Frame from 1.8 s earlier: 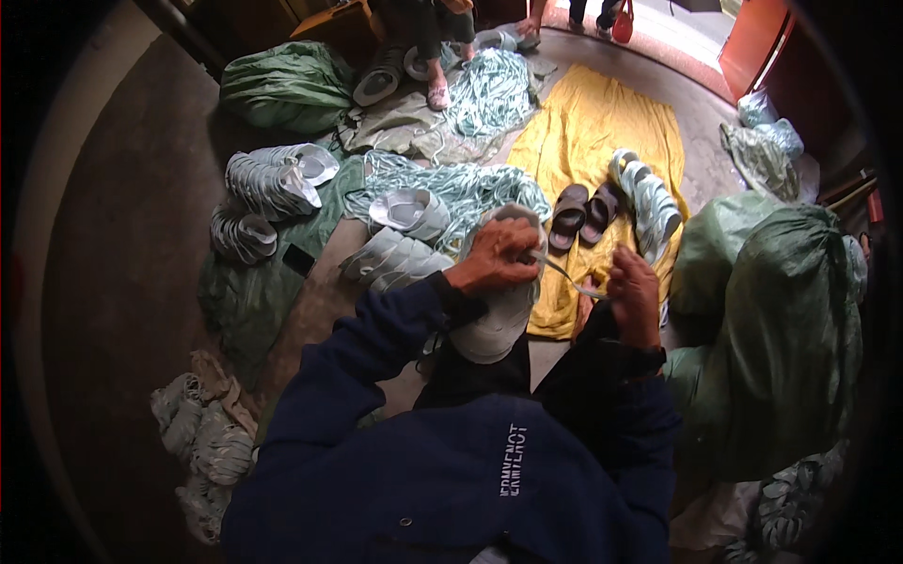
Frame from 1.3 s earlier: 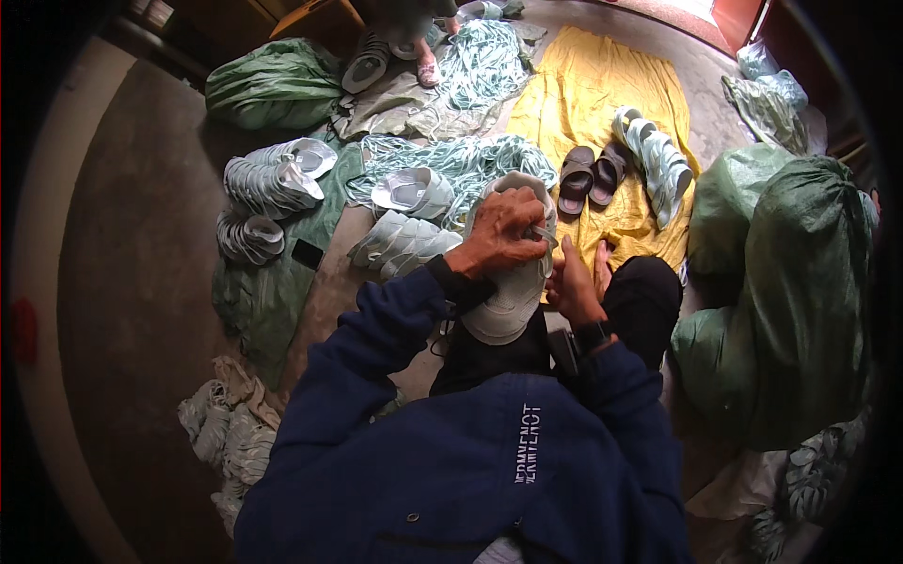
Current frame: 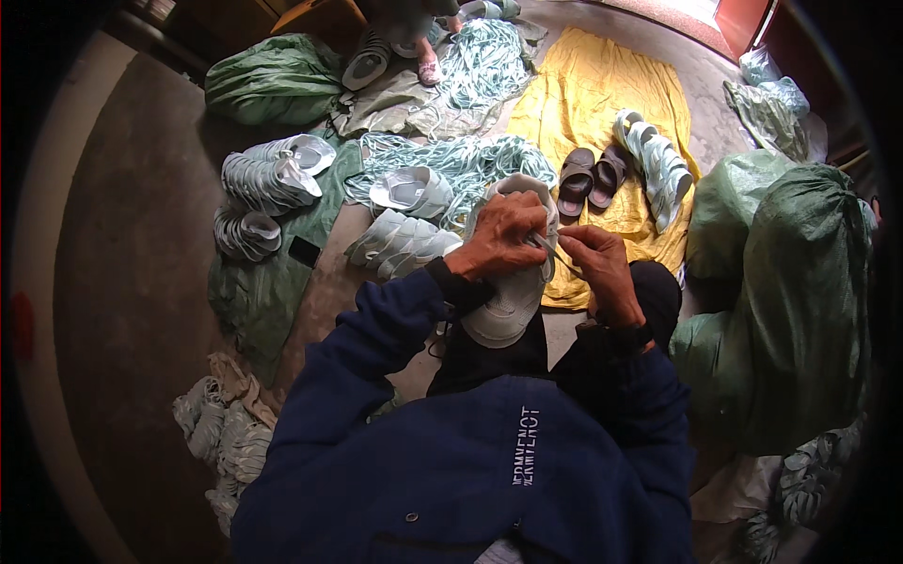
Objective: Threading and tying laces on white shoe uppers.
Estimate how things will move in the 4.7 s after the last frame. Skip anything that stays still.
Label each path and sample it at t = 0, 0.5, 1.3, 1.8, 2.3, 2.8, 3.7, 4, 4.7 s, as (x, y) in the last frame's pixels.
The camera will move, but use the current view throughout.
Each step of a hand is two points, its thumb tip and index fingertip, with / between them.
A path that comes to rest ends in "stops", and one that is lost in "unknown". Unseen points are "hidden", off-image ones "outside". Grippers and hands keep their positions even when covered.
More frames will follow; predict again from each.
white shoe upper: (506, 275) (509, 271) (514, 278) (548, 278) stops
white shoelace: (557, 248) (555, 235) (582, 252) (597, 262) (579, 250) (575, 245) (569, 243) (561, 224) (568, 231)
left hand: (541, 253)/(535, 236) (548, 260)/(541, 238) (558, 265)/(556, 243) (588, 278)/(587, 258) (546, 216)/(551, 202) (525, 207)/(524, 202) (519, 192)/(511, 196) (541, 198)/(539, 200) (571, 219)/(569, 218)
right hand: (564, 240)/(556, 239) (562, 234)/(560, 231) (564, 236)/(580, 233) (594, 182)/(596, 200) (619, 220)/(609, 220) (613, 216)/(605, 209) (584, 200)/(575, 192) (568, 207)/(561, 191) (564, 207)/(554, 198)

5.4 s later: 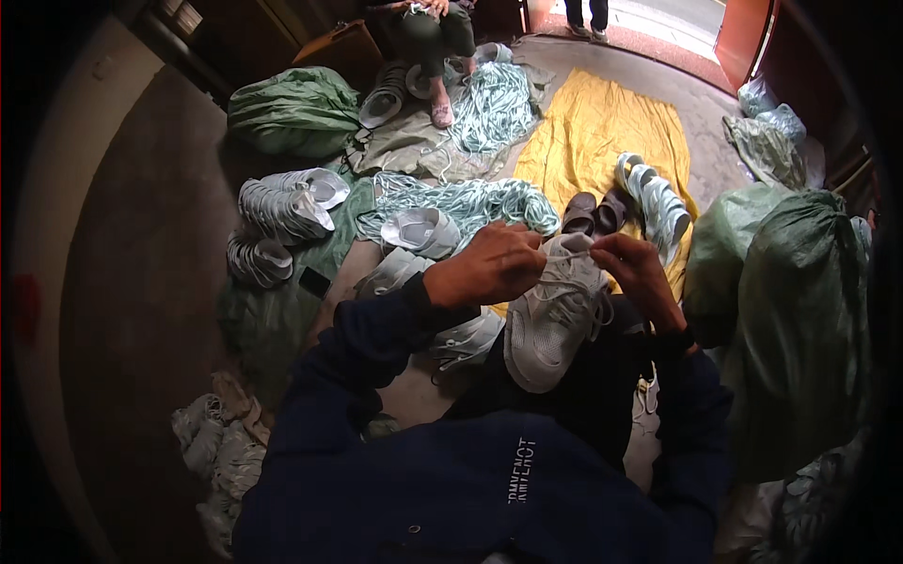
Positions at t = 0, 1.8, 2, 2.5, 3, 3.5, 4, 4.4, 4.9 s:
white shoe upper: (555, 313) (547, 323) (546, 324) (545, 324) (552, 318) (549, 300) (526, 249) (519, 259) (485, 297)
white shoe upper: hidden hidden hidden hidden hidden hidden (549, 330) (551, 331) (565, 299)
white shoelace: (571, 282) (565, 297) (565, 301) (561, 282) (573, 292) (574, 274) (501, 235) (486, 242) (441, 292)
left hand: (535, 280)/(531, 276) (562, 276)/(546, 271) (562, 278)/(546, 273) (559, 271)/(557, 256) (564, 264)/(561, 255) (552, 254)/(542, 242) (505, 237)/(496, 230) (485, 224)/(484, 223) (444, 263)/(442, 265)
right hand: (595, 255)/(593, 253) (567, 263)/(563, 251) (566, 268)/(561, 250) (571, 262)/(567, 244) (602, 268)/(602, 258) (614, 272)/(613, 261) (628, 267)/(621, 256) (578, 270)/(580, 267) (572, 257)/(587, 252)

